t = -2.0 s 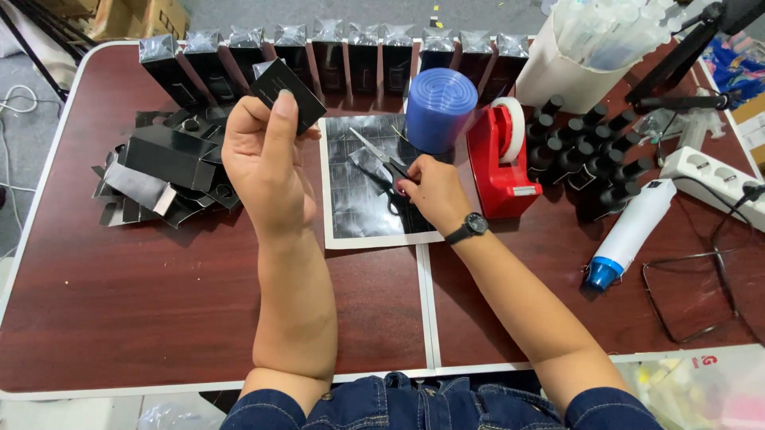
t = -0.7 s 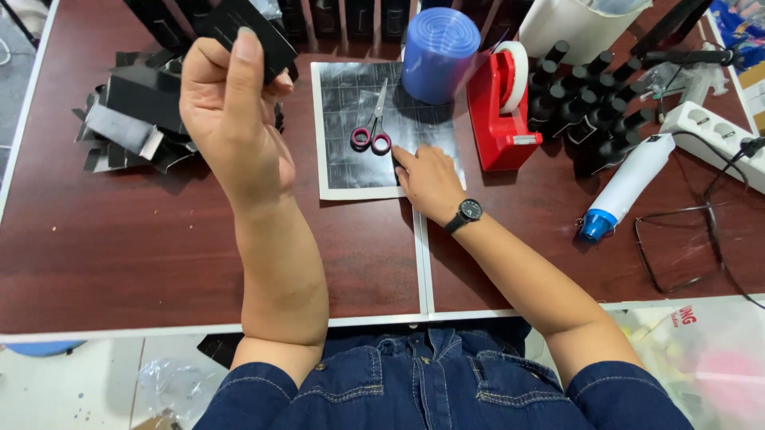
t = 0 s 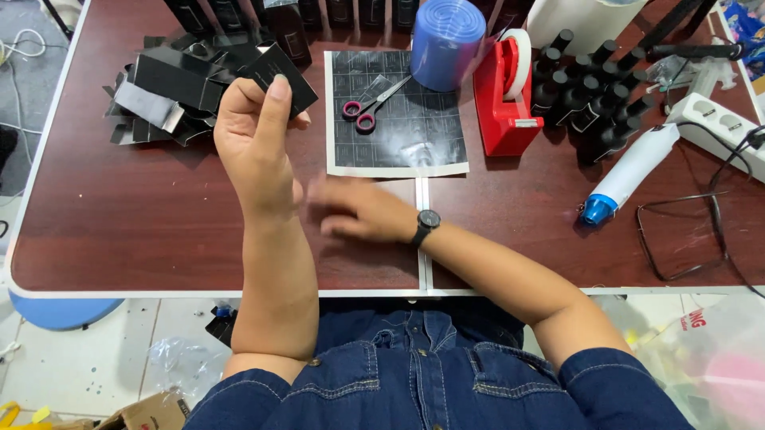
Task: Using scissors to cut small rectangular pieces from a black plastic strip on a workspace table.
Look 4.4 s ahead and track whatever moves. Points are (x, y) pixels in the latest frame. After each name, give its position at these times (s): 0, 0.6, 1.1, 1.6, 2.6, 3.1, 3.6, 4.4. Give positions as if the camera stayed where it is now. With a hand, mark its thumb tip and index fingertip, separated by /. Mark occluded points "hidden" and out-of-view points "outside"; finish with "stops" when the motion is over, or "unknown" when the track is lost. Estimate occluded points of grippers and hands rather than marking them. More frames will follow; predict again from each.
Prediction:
small black rectangular sticker: (281, 80) (345, 86) (410, 95) (435, 96) (403, 110) (405, 111) (412, 115) (414, 113)
left hand: (278, 82)/(273, 111) (345, 87)/(341, 92) (395, 98)/(399, 108) (430, 93)/(424, 88) (413, 108)/(410, 108) (417, 110)/(410, 110) (424, 118)/(420, 114) (422, 115)/(417, 113)
right hand: (329, 220)/(311, 200) (347, 267)/(337, 264) (434, 107)/(428, 103) (452, 103)/(453, 102) (425, 115)/(421, 106) (424, 116)/(425, 108) (428, 113)/(430, 111) (436, 113)/(429, 112)

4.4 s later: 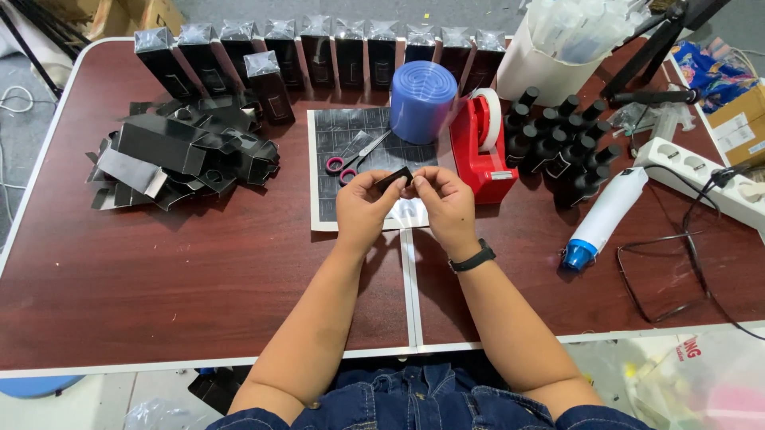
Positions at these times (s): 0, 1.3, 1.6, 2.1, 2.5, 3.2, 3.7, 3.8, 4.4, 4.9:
yellow sticker backing paper: hidden hidden hidden (412, 168) (412, 168) (408, 175) (424, 169) (422, 174) (443, 174) (428, 180)
left hand: (404, 181)/(399, 178) (405, 178)/(399, 176) (404, 180)/(386, 170) (403, 178)/(406, 171) (409, 182)/(405, 174) (403, 175)/(398, 173) (388, 169)/(385, 168) (386, 169)/(383, 167) stops
right hand: (417, 178)/(410, 177) (414, 181)/(410, 178) (415, 181)/(411, 178) (415, 178)/(410, 177) (413, 177)/(408, 175) (421, 174)/(417, 173) (426, 168)/(426, 158) (427, 168)/(421, 162) (438, 167)/(427, 167) (432, 173)/(435, 195)

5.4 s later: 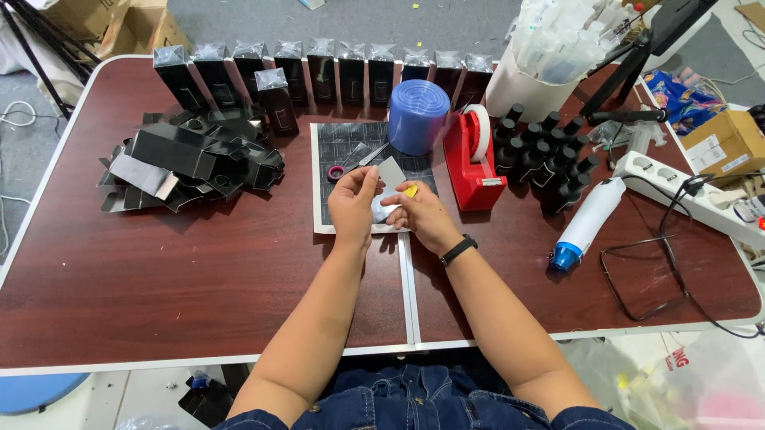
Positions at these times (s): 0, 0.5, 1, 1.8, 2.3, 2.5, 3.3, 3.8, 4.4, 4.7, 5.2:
small black rectangular sticker: (391, 173) (386, 169) (379, 156) (412, 195) (410, 207) (415, 199) (379, 221) (375, 224) (376, 220) (364, 215) (364, 215)
yellow sticker backing paper: (410, 191) (404, 194) (423, 189) (438, 297) (438, 297) (438, 297) (438, 297) (438, 297) (438, 297) (438, 297) hidden
left hand: (376, 169)/(375, 170) (370, 166)/(370, 166) (352, 160)/(356, 156) (402, 184)/(403, 191) (408, 202)/(412, 207) (399, 198)/(408, 205) (391, 192)/(386, 182) (390, 202)/(383, 179) (401, 210)/(395, 184) (394, 204)/(394, 183) (385, 196)/(379, 190)
right hand: (399, 196)/(399, 188) (410, 180)/(404, 199) (414, 185)/(416, 174) (427, 199)/(419, 163) (418, 199)/(415, 199) (423, 191)/(421, 192) (387, 216)/(387, 202) (382, 222)/(386, 201) (385, 218)/(393, 203) (394, 208)/(401, 188) (366, 243)/(369, 197)

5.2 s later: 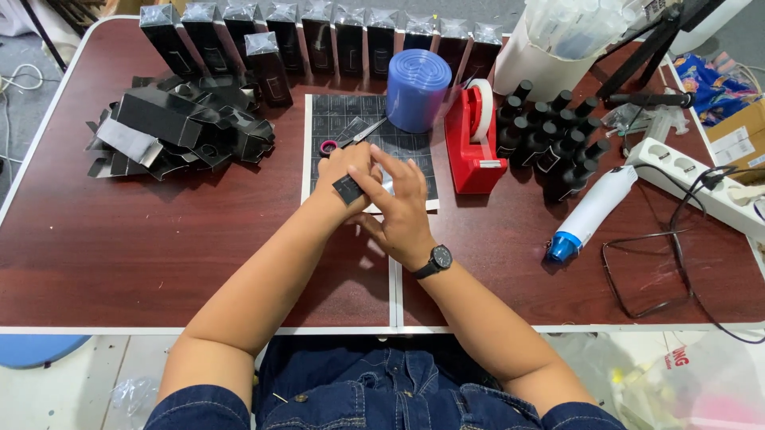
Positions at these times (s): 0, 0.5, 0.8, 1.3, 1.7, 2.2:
right hand: (345, 217)/(351, 169) (365, 198)/(342, 175) (367, 202)/(336, 185) (354, 204)/(341, 185) (348, 212)/(353, 184) (354, 205)/(363, 174)

